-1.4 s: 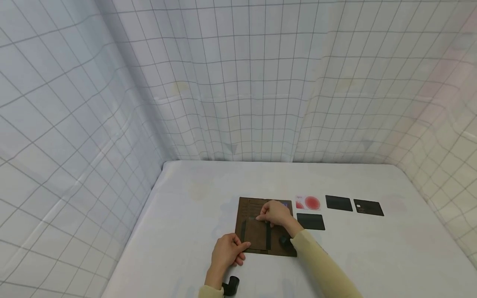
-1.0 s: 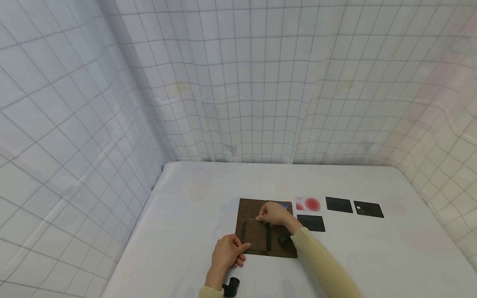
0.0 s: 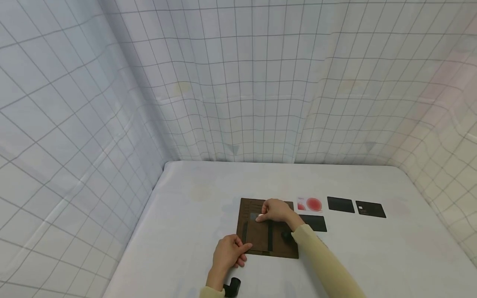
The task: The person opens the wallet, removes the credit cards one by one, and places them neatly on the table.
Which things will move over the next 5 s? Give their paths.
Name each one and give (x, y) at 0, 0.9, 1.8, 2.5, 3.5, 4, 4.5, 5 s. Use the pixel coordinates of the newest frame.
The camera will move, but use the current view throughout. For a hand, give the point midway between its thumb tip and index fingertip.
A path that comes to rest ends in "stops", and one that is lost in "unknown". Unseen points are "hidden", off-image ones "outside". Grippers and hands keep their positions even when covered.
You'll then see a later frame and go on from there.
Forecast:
black VIP card: (257, 218) (260, 213) (261, 212) (262, 213) (265, 213) (271, 210) (288, 207) (320, 209)
right hand: (253, 217) (254, 209) (260, 206) (262, 208) (266, 208) (271, 204) (292, 204) (325, 209)

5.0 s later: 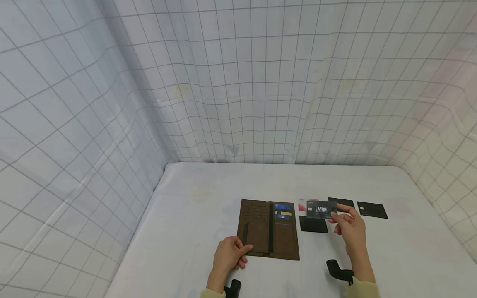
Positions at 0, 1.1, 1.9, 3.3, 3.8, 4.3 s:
black VIP card: (321, 209) (346, 226) (347, 230) stops
left hand: (240, 247) (240, 247) (240, 247) (240, 247) (250, 244) (266, 245)
right hand: (326, 209) (352, 225) (354, 235) (351, 239) (351, 238) (347, 234)

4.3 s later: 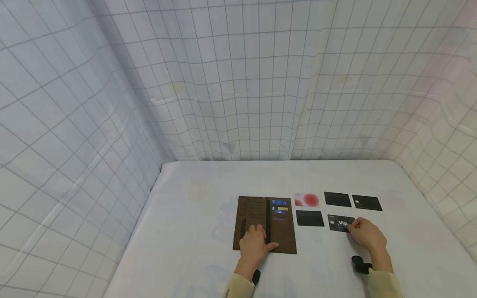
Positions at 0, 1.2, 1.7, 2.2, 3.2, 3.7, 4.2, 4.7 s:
right hand: (343, 228) (279, 204) (277, 203) (276, 204) (275, 202) (276, 197) (277, 190) (277, 188)

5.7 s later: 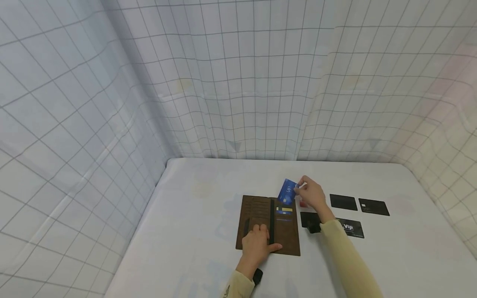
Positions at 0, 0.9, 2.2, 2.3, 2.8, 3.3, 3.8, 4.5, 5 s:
blue VIP card: (288, 192) (291, 192) (309, 189) (316, 190) (363, 205) (385, 225) (385, 230) (380, 233) (380, 232)
right hand: (289, 187) (290, 188) (314, 196) (321, 197) (367, 213) (392, 232) (392, 237) (390, 243) (391, 241)

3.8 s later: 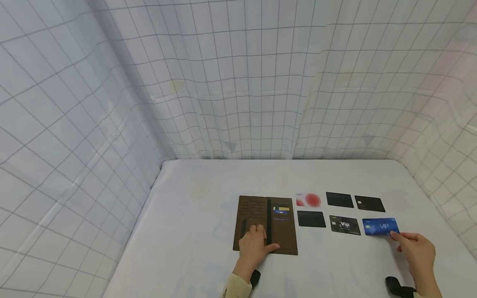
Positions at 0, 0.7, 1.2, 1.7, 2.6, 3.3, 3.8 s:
right hand: (389, 233) (386, 239) (388, 237) (385, 238) (295, 216) (280, 210) (278, 210)

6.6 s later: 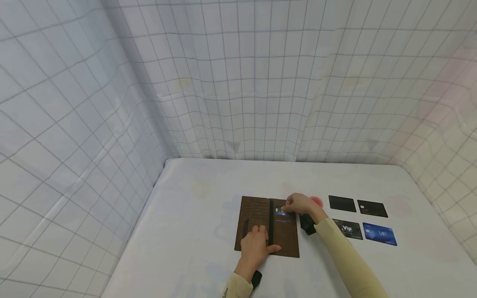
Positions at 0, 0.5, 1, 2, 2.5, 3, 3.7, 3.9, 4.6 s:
right hand: (278, 210) (277, 211) (276, 209) (276, 207) (276, 202) (278, 197) (279, 193) (279, 193) (283, 193)

